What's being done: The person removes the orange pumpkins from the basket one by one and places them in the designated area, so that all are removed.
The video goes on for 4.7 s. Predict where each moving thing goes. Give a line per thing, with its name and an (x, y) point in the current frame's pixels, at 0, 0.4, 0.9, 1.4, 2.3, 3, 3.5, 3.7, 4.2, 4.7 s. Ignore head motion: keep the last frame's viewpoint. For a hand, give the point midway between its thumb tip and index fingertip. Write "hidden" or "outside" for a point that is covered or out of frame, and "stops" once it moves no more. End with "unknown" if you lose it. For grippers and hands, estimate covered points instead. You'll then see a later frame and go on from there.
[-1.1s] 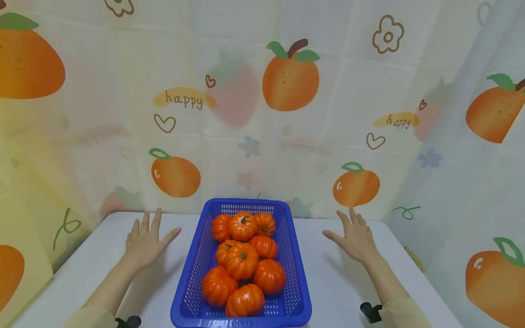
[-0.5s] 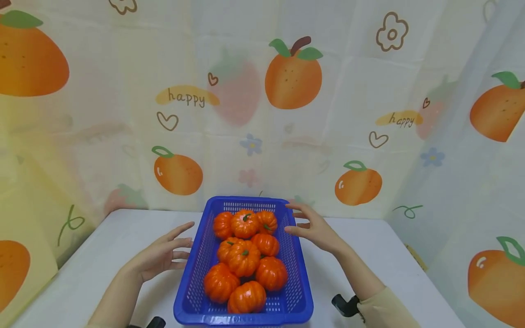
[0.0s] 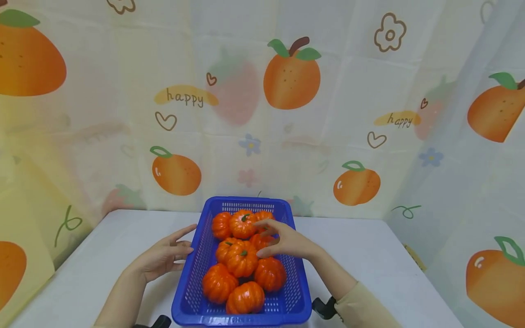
small orange pumpkin: (241, 259) (241, 259) (240, 262) (246, 253) (289, 217) (313, 211) (315, 216) (321, 218) (325, 225) (323, 225)
right hand: (250, 238) (241, 249) (235, 258) (241, 249) (284, 213) (310, 208) (313, 214) (318, 215) (322, 221) (320, 221)

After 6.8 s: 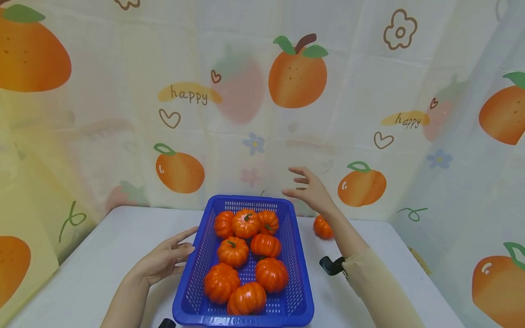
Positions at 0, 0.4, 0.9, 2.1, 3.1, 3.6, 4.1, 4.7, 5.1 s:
small orange pumpkin: (246, 223) (246, 223) (246, 223) (245, 226) (251, 201) (278, 185) (306, 187) (343, 197) (359, 211)
right hand: (281, 179) (255, 173) (246, 192) (243, 222) (251, 197) (278, 182) (305, 183) (342, 195) (359, 209)

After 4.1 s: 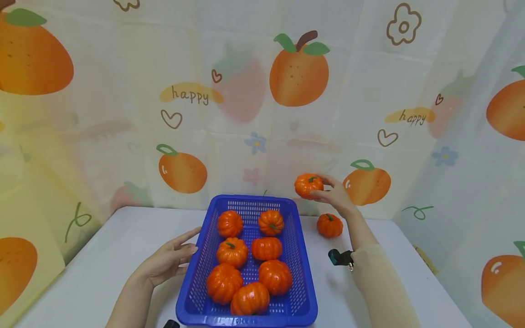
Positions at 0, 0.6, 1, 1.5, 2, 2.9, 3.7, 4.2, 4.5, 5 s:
small orange pumpkin: (308, 186) (346, 196) (363, 210) (361, 223) (360, 227) stops
right hand: (307, 182) (345, 194) (363, 208) (363, 221) (362, 225) (365, 224) (357, 201) (321, 199) (295, 207) (263, 240)

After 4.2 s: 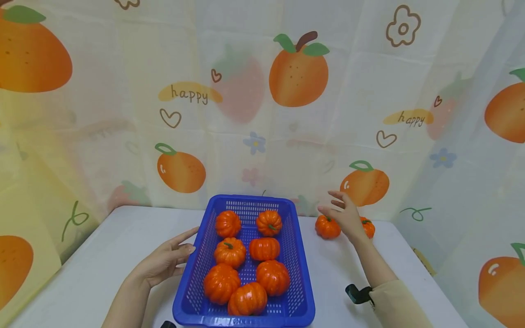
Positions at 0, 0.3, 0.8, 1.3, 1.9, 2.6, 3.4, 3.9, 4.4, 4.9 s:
small orange pumpkin: (248, 300) (248, 300) (248, 300) (248, 300) (246, 300) (246, 292) (257, 252) (274, 231) (293, 220) (322, 206)
right hand: (319, 199) (294, 207) (261, 240) (244, 275) (242, 293) (244, 283) (258, 239) (274, 229) (293, 219) (322, 205)

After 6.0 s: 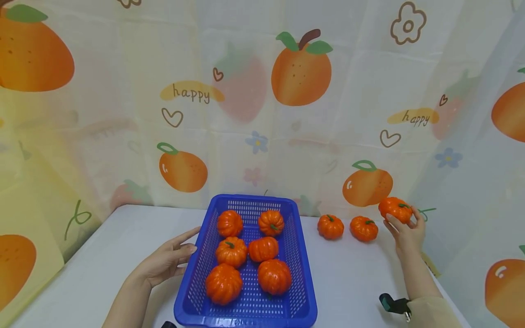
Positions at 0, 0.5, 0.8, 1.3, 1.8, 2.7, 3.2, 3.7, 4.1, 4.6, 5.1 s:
small orange pumpkin: (395, 210) (401, 227) (400, 234) (395, 236) stops
right hand: (393, 209) (400, 223) (400, 230) (395, 233) (396, 239) (410, 229) (397, 210) (366, 199) (333, 202) (298, 219) (262, 238)

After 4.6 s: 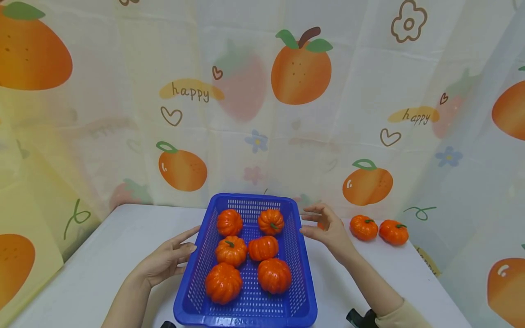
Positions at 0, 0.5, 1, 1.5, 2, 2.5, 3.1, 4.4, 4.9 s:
small orange pumpkin: (223, 283) (223, 283) (223, 283) (223, 283) (223, 291) (227, 295) (229, 290) (266, 241) (289, 230)
right hand: (298, 218) (262, 238) (234, 251) (219, 269) (219, 282) (223, 287) (224, 284) (265, 232) (284, 224)

